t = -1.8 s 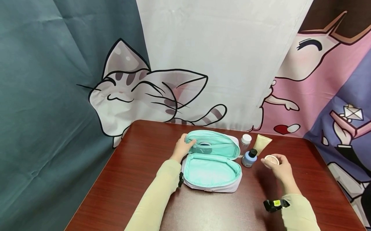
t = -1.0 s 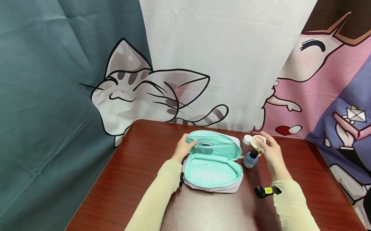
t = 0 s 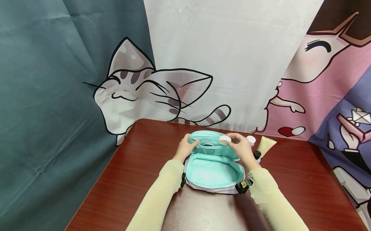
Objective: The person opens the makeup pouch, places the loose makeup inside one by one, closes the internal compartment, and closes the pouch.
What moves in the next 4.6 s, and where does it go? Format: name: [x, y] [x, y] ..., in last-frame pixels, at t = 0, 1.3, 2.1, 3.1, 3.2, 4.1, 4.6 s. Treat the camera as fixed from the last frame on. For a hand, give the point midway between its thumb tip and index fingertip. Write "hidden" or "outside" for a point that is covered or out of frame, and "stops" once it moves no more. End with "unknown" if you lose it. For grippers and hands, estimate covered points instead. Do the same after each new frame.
small round compact: [225, 139] hidden hidden [221, 152] stops
clear bottle with white cap: [250, 143] [250, 143] [250, 143] [247, 144] [247, 144] [248, 137] [241, 145]
right hand: [226, 139] [222, 151] [222, 152] [248, 139] [247, 140] [251, 127] [244, 132]

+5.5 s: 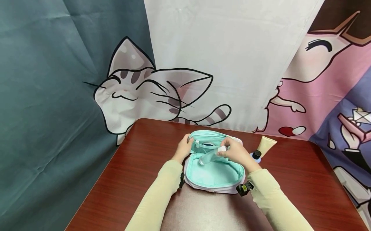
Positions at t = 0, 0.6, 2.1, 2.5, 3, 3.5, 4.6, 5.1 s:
clear bottle with white cap: [212, 156] [207, 160] [209, 164] stops
pale yellow tube: [265, 145] [265, 145] [265, 145] [265, 145] [264, 147] [265, 147] [249, 136] [235, 149]
right hand: [220, 151] [219, 159] [225, 146] [261, 134] [268, 140] [270, 141] [254, 126] [237, 136]

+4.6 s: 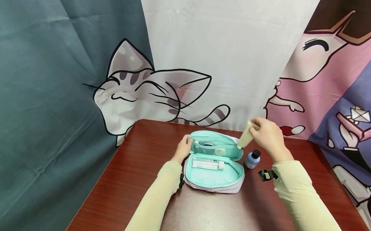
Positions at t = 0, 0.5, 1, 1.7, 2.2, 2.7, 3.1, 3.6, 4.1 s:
pale yellow tube: [246, 135] [233, 148] [217, 153] [208, 164] [207, 170] stops
blue bottle with black cap: [252, 159] [252, 159] [252, 159] [252, 159] [252, 159] [252, 159] [252, 159] [251, 161] [258, 169]
right hand: [252, 125] [235, 136] [227, 149] [218, 160] [222, 167] [224, 170] [239, 151] [253, 158] [256, 163]

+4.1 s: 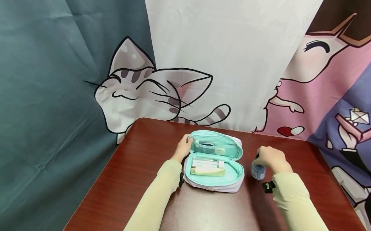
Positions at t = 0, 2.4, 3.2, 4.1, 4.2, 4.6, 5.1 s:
blue bottle with black cap: [259, 169] [215, 182] stops
left hand: [192, 138] [193, 138] [216, 140] [238, 153] [238, 152] [236, 151] [231, 151]
right hand: [256, 163] [234, 146] [240, 146] stops

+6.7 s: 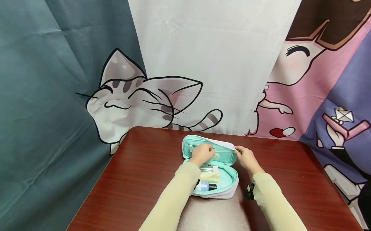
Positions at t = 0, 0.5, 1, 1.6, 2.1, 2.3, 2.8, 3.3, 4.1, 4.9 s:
lilac makeup pouch with mint lining: [209, 167] [209, 167] [209, 167] [208, 168] [209, 167] [209, 168] [208, 168] [208, 169] [208, 173] [209, 178]
left hand: [209, 153] [205, 152] [197, 151] [185, 149] [182, 148] [181, 148] [183, 148] [180, 150] [181, 152] [181, 169]
right hand: [235, 150] [235, 150] [235, 150] [235, 150] [235, 150] [235, 150] [234, 151] [232, 160] [232, 158] [235, 170]

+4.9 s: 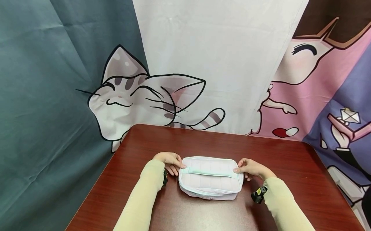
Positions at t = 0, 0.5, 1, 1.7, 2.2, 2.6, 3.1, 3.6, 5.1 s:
lilac makeup pouch with mint lining: [210, 177] [210, 177] [209, 177] [210, 174] [211, 170] [212, 170] [212, 170] [213, 171] [211, 165]
left hand: [183, 168] [187, 159] [190, 159] [191, 159] [191, 154] [190, 153] [190, 153] [189, 152] [192, 165]
right hand: [237, 170] [230, 160] [229, 164] [231, 157] [235, 156] [241, 161] [244, 167] [247, 172] [239, 177]

